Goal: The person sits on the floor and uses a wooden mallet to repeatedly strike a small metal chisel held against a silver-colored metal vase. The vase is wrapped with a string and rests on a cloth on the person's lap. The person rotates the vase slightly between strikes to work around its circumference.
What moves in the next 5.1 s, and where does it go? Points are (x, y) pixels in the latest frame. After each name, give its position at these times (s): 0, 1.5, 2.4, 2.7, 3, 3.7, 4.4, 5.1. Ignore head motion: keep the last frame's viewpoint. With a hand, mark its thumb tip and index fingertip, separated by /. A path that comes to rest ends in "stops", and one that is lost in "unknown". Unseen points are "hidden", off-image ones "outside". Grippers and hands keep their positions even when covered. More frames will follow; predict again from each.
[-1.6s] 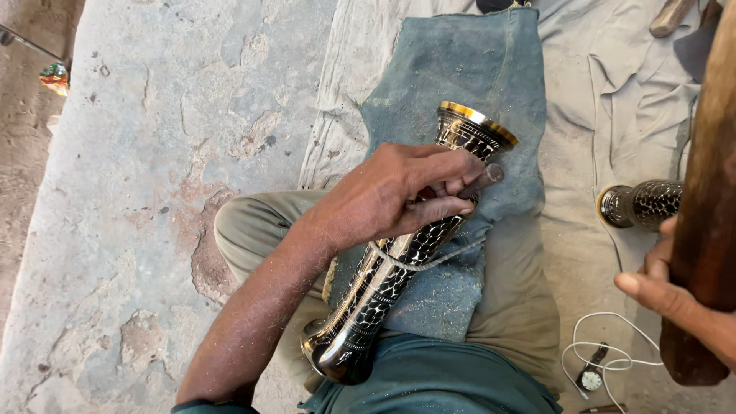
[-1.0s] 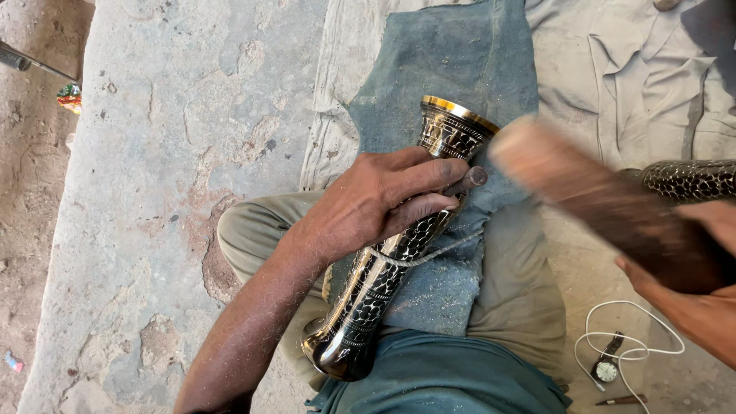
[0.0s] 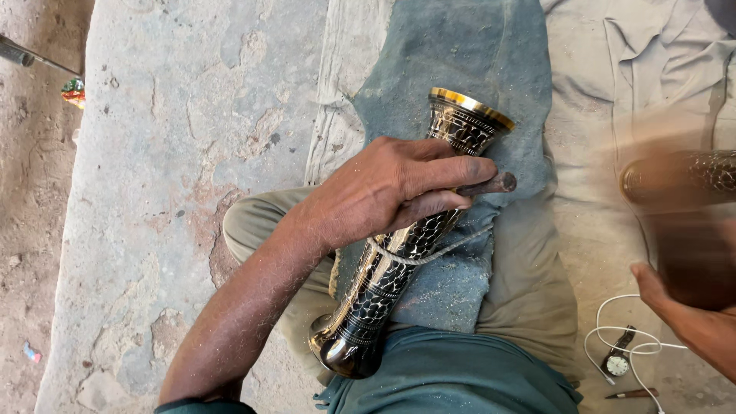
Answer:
wooden mallet stick: (684, 219) (683, 246) (614, 321) (609, 298) (618, 292) (537, 259) (545, 244) (566, 267)
small metal chisel: (489, 185) (499, 203) (391, 354) (399, 353) (406, 345) (377, 337) (265, 281) (422, 225)
engraved metal vase with string: (407, 238) (412, 240) (416, 220) (422, 218) (424, 216) (418, 215) (406, 221) (404, 227)
left hand: (467, 208)/(494, 169) (468, 215)/(511, 190) (388, 349)/(392, 335) (396, 342)/(396, 329) (398, 339)/(399, 323) (393, 335)/(387, 323) (288, 275)/(274, 269) (421, 252)/(424, 220)
right hand: (670, 280)/(643, 267) (643, 292)/(639, 271) (574, 295)/(595, 300) (568, 273)/(583, 277) (578, 265)/(594, 272) (515, 228)/(522, 206) (526, 218)/(529, 215) (554, 244)/(548, 227)

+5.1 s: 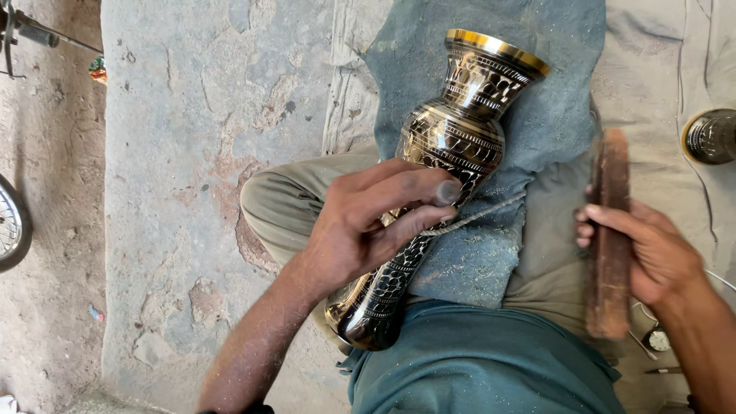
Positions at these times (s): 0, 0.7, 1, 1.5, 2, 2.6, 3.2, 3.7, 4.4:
wooden mallet stick: (609, 236) (588, 172) (602, 127) (562, 146) (666, 163) outside outside (644, 172) outside
small metal chisel: (444, 194) (470, 189) (475, 186) (477, 184) (477, 183) (483, 183) (483, 176) stops
left hand: (443, 223)/(446, 188) (456, 213)/(466, 170) (458, 216)/(472, 173) (459, 210)/(476, 172) (462, 209)/(481, 167) (462, 208)/(483, 163) stops
right hand: (597, 211)/(590, 192) (650, 241)/(665, 202) (616, 195)/(613, 158) (639, 213)/(650, 174) (688, 223)/(694, 200) (724, 223)/(711, 217) (701, 224)/(708, 228) (704, 221)/(710, 224) (619, 185)/(634, 143)

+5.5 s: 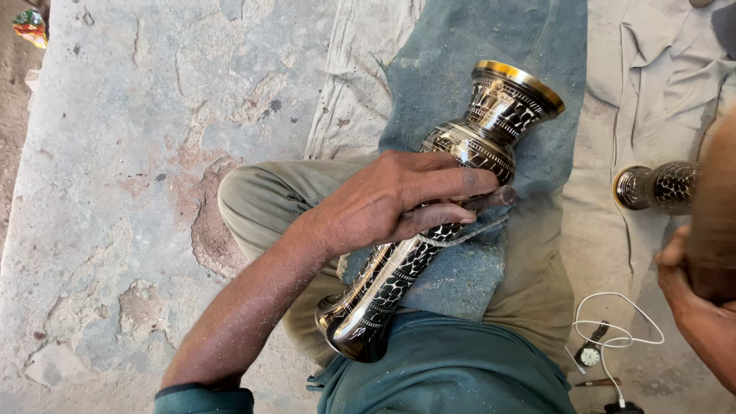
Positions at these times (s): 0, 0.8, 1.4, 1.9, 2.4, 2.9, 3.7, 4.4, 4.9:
wooden mallet stick: (715, 213) (670, 222) (704, 218) (615, 232) (658, 337) (676, 284) (527, 160) (517, 159) (506, 154)
small metal chisel: (490, 200) (489, 205) (492, 201) (487, 202) (448, 160) (468, 154) (468, 178) stops
left hand: (469, 222)/(494, 184) (469, 226)/(495, 189) (471, 223)/(497, 186) (470, 221)/(499, 184) (443, 193)/(455, 148) (470, 191)/(460, 164) (471, 198)/(484, 153) (470, 198)/(483, 159) (469, 196)/(476, 162)
right hand: (703, 278)/(672, 264) (659, 262)/(671, 246) (687, 289)/(676, 264) (687, 296)/(686, 269) (586, 306)/(635, 283) (620, 281)/(653, 254) (620, 209)/(627, 164) (613, 224)/(610, 178) (618, 228)/(620, 195)

